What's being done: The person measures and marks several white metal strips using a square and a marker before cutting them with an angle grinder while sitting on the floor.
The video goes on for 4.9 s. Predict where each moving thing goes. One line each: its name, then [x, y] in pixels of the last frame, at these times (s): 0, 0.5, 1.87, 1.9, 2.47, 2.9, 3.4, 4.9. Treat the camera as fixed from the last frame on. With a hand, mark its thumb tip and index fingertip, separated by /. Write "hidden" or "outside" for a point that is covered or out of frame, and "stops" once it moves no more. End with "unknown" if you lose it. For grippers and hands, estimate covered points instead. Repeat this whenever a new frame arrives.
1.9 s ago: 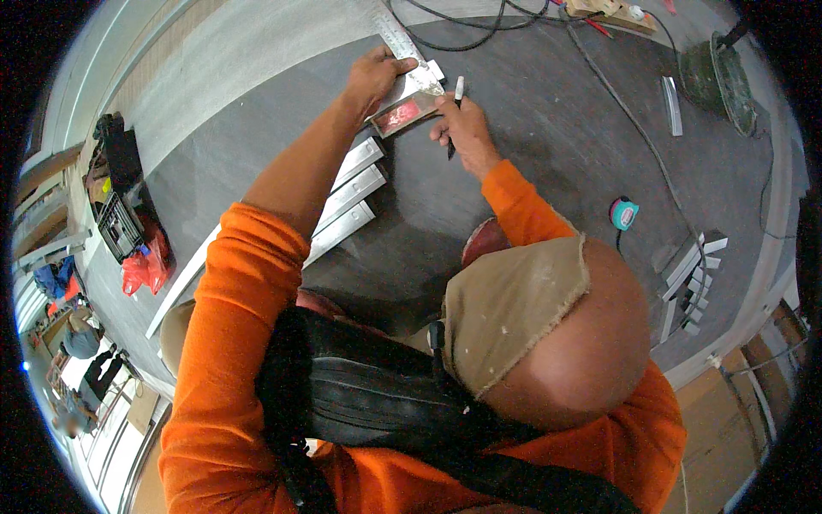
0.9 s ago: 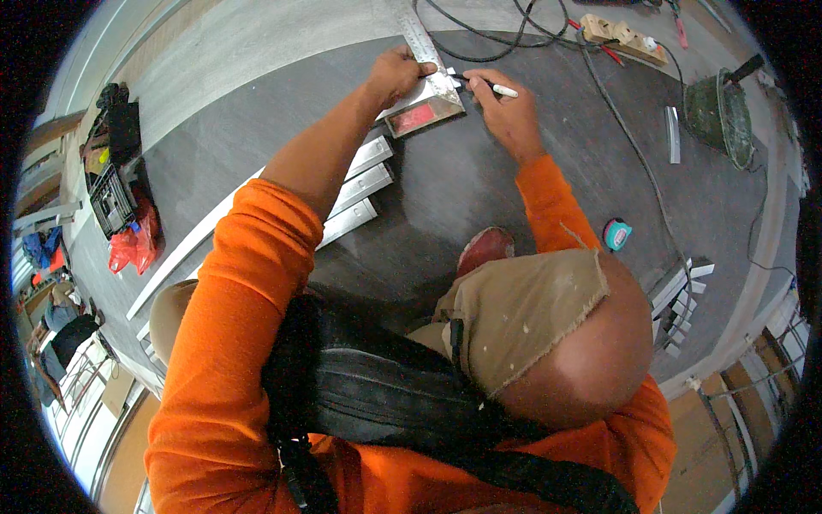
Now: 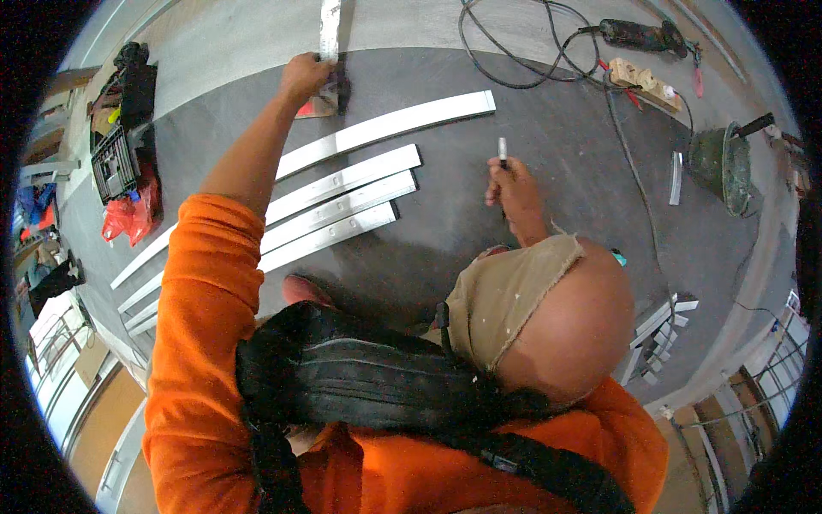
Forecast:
black and white marker: [503, 167] [442, 92] outside outside outside [311, 71] [315, 89] [300, 73]
small white marker cap: hidden hidden [249, 49] [252, 47] [273, 32] hidden hidden hidden
corded angle grinder: [642, 37] [642, 37] [642, 37] [642, 37] [642, 37] [642, 37] [656, 44] [716, 329]
long white metal strip: [298, 159] [298, 159] [298, 159] [298, 159] [298, 159] [285, 163] [314, 153] [300, 140]
left hand: [338, 65]/[326, 69] [400, 148]/[400, 139] [229, 58]/[255, 47] [232, 56]/[258, 47] [258, 37]/[273, 33] [297, 88]/[294, 87] [295, 109]/[288, 103] [374, 129]/[370, 94]
right hand: [499, 165]/[494, 169] [445, 73]/[428, 76] outside outside outside [441, 74]/[442, 85] [627, 40]/[646, 54] [711, 328]/[705, 299]

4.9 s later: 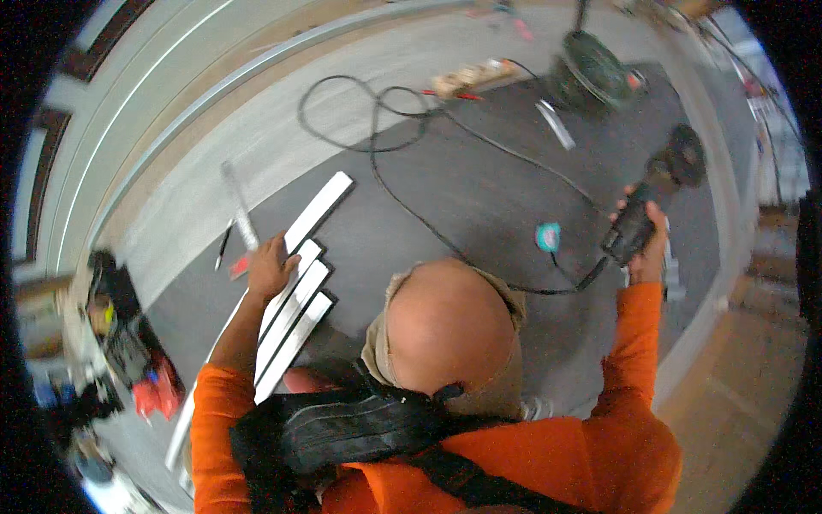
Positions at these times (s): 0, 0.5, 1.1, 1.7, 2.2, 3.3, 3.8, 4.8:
corded angle grinder: [649, 199] [536, 234] [505, 222] [510, 215] [510, 215] [614, 249] [616, 234] [712, 129]
long white metal strip: [250, 293] [238, 282] [250, 262] [216, 315] [218, 317] hidden hidden [240, 311]
short metal offcut: [555, 125] [555, 125] [555, 125] [546, 119] [319, 218] stops
left hand: [291, 259]/[275, 236] [305, 231]/[296, 213] [271, 255]/[258, 235] [266, 250]/[251, 237] [273, 252]/[257, 236] [454, 104]/[463, 74] [409, 89]/[405, 84] [386, 178]/[387, 167]
right hand: [649, 203]/[628, 187] [541, 256]/[533, 256] [525, 227]/[533, 218] [542, 138]/[551, 134] [381, 219]/[390, 190] [625, 263]/[600, 242] [616, 230]/[597, 229] [708, 144]/[719, 140]

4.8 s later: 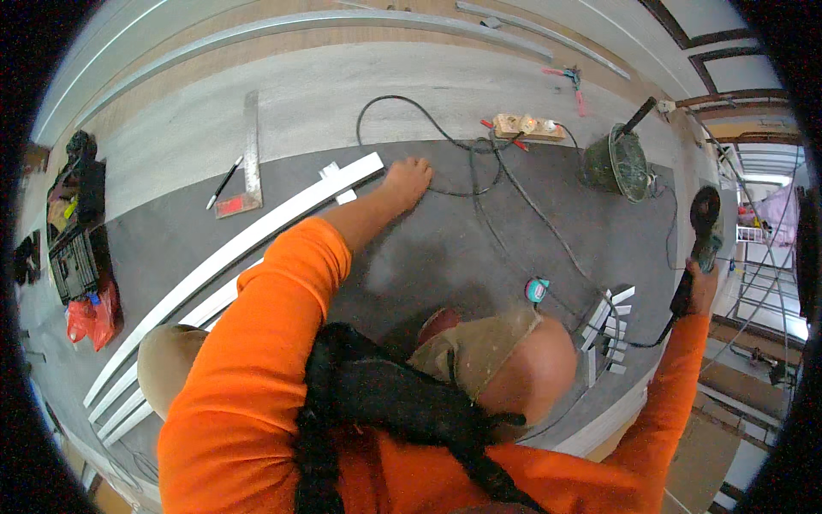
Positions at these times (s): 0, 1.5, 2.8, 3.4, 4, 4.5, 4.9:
corded angle grinder: [701, 247] [439, 186] [442, 183] [439, 185] [437, 179] [431, 173] [434, 169]
long white metal strip: [225, 256] [211, 266] [214, 266] [211, 266] [212, 267] [209, 268] [207, 272]
left hand: [420, 183]/[424, 174] [320, 210]/[305, 194] [321, 209]/[306, 194] [318, 211]/[305, 193] [319, 212]/[307, 195] [318, 212]/[306, 195] [322, 210]/[306, 188]
right hand: [693, 257]/[703, 257] [435, 224]/[457, 200] [437, 220]/[458, 198] [435, 219]/[455, 196] [431, 213]/[451, 184] [425, 208]/[441, 181] [428, 206]/[447, 185]

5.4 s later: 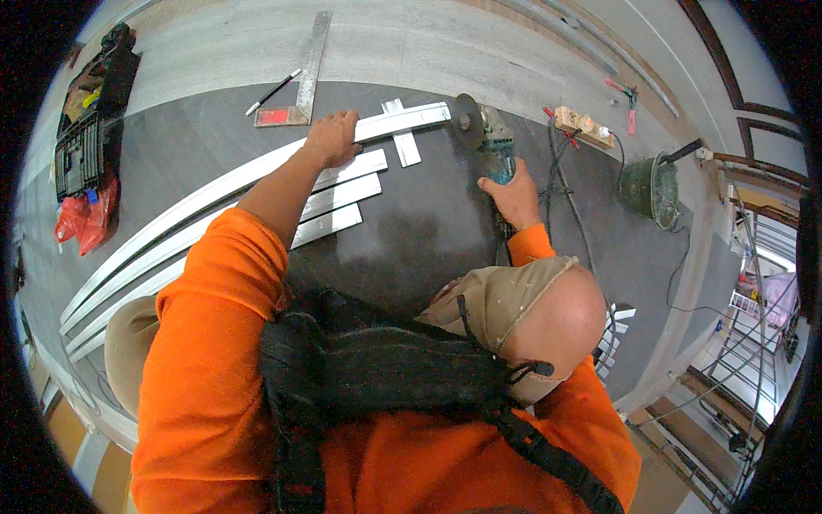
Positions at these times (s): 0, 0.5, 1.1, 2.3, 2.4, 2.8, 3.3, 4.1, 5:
corded angle grinder: [495, 146] [486, 148] [487, 145] [478, 132] [481, 131] [493, 134] [485, 144] [484, 139] [493, 126]
right hand: [483, 180]/[506, 163] [476, 180]/[499, 163] [478, 178]/[502, 155] [470, 164]/[491, 145] [471, 163]/[491, 147] [483, 170]/[505, 154] [472, 175]/[496, 158] [470, 170]/[493, 148] [479, 161]/[502, 145]

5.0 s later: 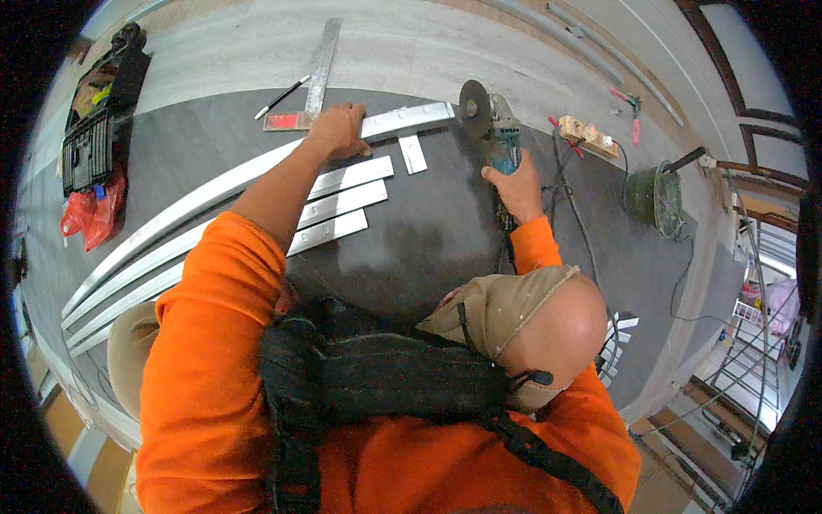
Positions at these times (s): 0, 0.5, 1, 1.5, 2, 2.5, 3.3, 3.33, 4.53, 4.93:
corded angle grinder: [500, 135] [489, 151] [486, 148] [481, 147] [527, 150] [508, 149] [496, 163] [498, 164] [502, 149] [533, 165]
long white metal strip: [234, 180] [235, 184] [231, 185] [231, 184] [207, 137] [198, 168] [196, 190] [199, 187] [186, 167] [203, 141]
left hand: [368, 150]/[358, 120] [369, 151]/[359, 128] [369, 151]/[358, 126] [364, 148]/[360, 123] [330, 88]/[332, 67] [362, 96]/[340, 97] [374, 110]/[355, 123] [371, 107]/[357, 125] [366, 87]/[344, 81] [339, 92]/[344, 69]
right hand: [486, 170]/[508, 154] [478, 184]/[504, 166] [475, 180]/[501, 159] [473, 179]/[499, 161] [508, 176]/[526, 168] [492, 185]/[515, 171] [484, 199]/[510, 178] [483, 199]/[509, 177] [485, 181]/[512, 167] [513, 193]/[533, 184]

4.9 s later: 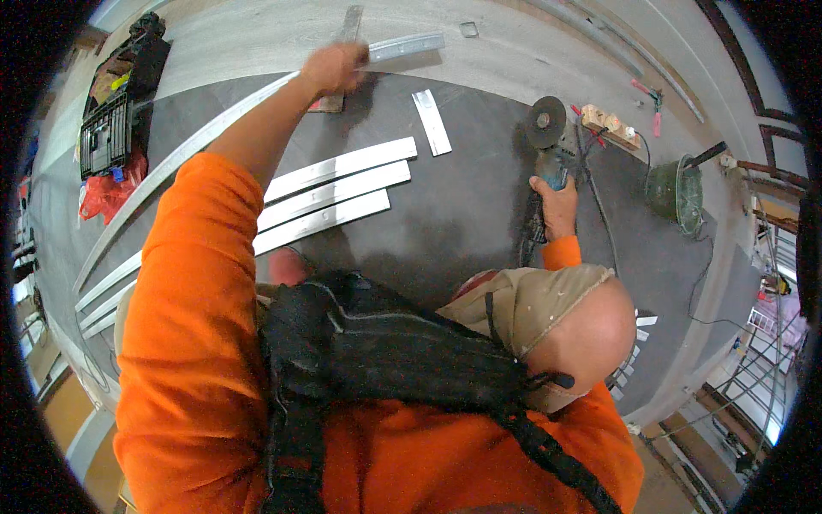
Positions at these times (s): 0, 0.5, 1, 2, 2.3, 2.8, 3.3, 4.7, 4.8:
corded angle grinder: [554, 152] [542, 157] [523, 155] [511, 158] [512, 156] [510, 153] [509, 148] [507, 142] [517, 140]
long white metal strip: [225, 120] [251, 143] stops
long white metal strip: [275, 189] [314, 175] [257, 179] [254, 180] stops
left hand: [360, 77]/[364, 55] [369, 162]/[366, 139] [415, 144]/[398, 124] [416, 140]/[400, 121] [416, 140]/[400, 121] [416, 142]/[402, 123] [415, 141]/[401, 123] [415, 149]/[399, 123] [414, 149]/[400, 116]
right hand: [533, 178]/[554, 171] [523, 184]/[542, 176] [512, 190]/[532, 175] [501, 191]/[521, 174] [502, 189]/[521, 176] [499, 189]/[518, 166] [500, 182]/[527, 155] [498, 173]/[521, 155] [502, 175]/[525, 159]

